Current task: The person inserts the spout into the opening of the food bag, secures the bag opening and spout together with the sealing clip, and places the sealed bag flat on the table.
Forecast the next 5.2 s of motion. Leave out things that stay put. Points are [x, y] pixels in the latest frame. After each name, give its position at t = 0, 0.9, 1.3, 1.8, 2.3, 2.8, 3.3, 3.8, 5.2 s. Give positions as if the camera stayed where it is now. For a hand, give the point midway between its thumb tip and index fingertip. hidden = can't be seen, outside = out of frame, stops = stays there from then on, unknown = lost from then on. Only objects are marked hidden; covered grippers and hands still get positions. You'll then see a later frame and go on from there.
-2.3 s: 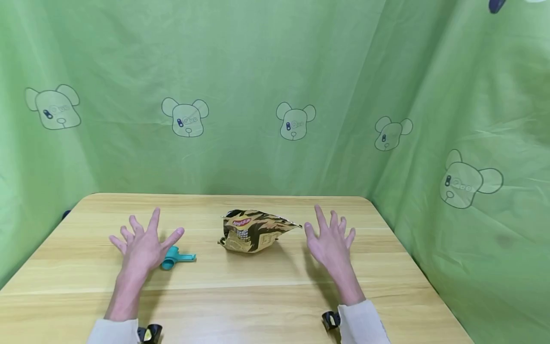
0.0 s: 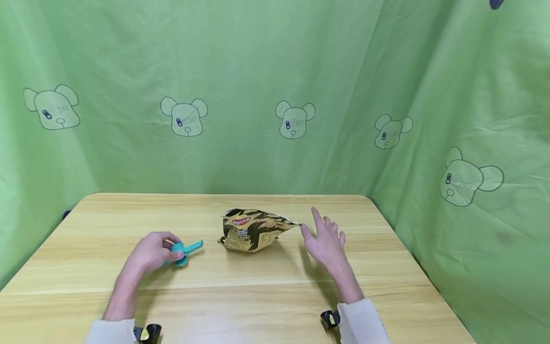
teal capped spout: [179, 252] [199, 247] [216, 256] [237, 260] [242, 259] [243, 258] [242, 257] [241, 256] [236, 253]
teal sealing clip: [185, 252] [204, 249] [221, 258] [243, 262] [242, 265] [242, 266] [241, 263] stops
left hand: [197, 249] [218, 243] [235, 252] [256, 259] [261, 253] [259, 254] [259, 251] stops
right hand: [322, 214] [310, 235] [298, 248] [274, 255] [274, 254] [272, 249] [273, 247] [273, 245] [270, 248]

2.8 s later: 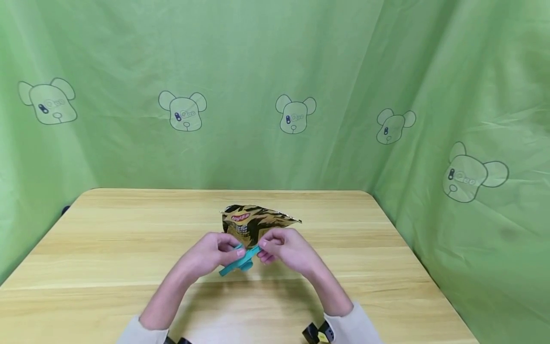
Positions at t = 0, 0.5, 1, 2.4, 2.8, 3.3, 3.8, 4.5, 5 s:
teal capped spout: [242, 254] [241, 252] [241, 252] [235, 249] stops

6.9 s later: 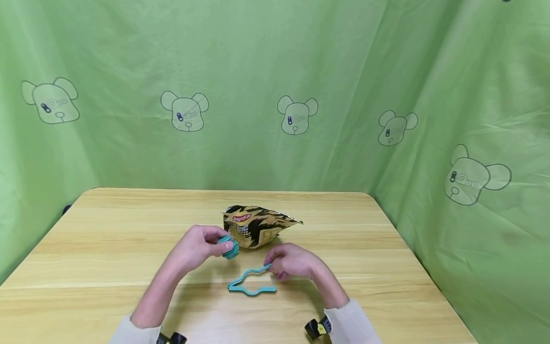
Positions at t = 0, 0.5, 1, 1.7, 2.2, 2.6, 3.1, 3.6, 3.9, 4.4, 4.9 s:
teal capped spout: [229, 247] [228, 246] [227, 245] [223, 239] [223, 239] [222, 238] [218, 226] [217, 210] [220, 204] [225, 203] [228, 207]
left hand: [248, 241] [247, 241] [246, 240] [240, 234] [240, 235] [238, 233] [233, 220] [233, 203] [232, 198] [238, 197] [242, 202]
right hand: [284, 268] [282, 262] [282, 252] [275, 235] [286, 213] [287, 205] [283, 209] [284, 211] stops

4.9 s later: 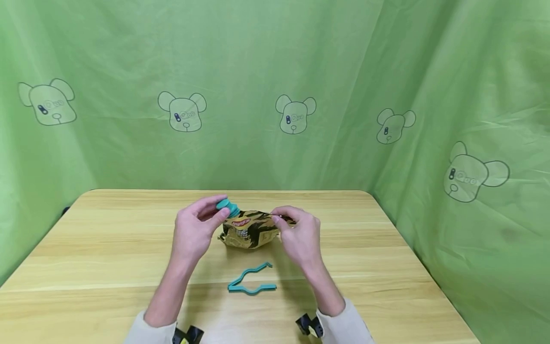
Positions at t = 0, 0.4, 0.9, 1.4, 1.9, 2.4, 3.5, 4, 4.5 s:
left hand: [242, 203] [245, 205] [246, 208] [244, 208] [246, 212] [247, 213] [246, 211] [247, 209] [237, 227]

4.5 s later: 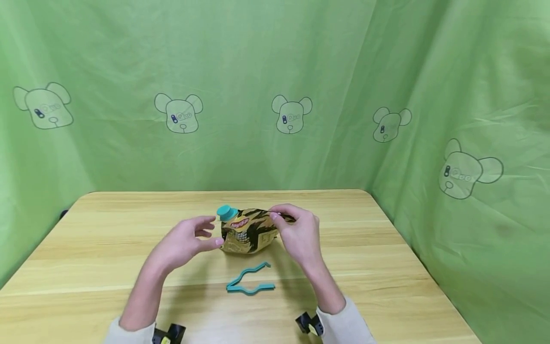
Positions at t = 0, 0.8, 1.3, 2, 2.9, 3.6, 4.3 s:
teal sealing clip: [249, 281] [249, 281] [250, 282] [250, 283] [249, 275] [227, 251] [203, 235]
left hand: [235, 227] [253, 268] [253, 285] [253, 291] [251, 275] [226, 254] [203, 240]

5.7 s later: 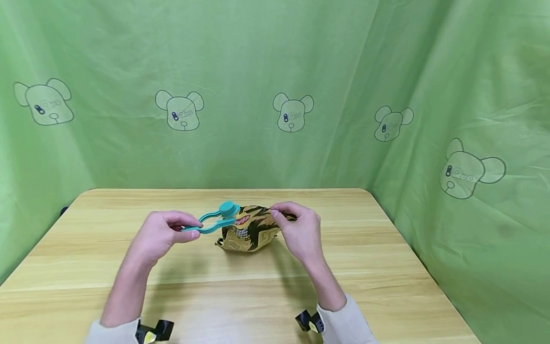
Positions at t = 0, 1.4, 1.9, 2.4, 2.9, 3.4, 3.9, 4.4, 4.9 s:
teal sealing clip: [210, 223] [232, 215] stops
left hand: [217, 227] [235, 217] stops

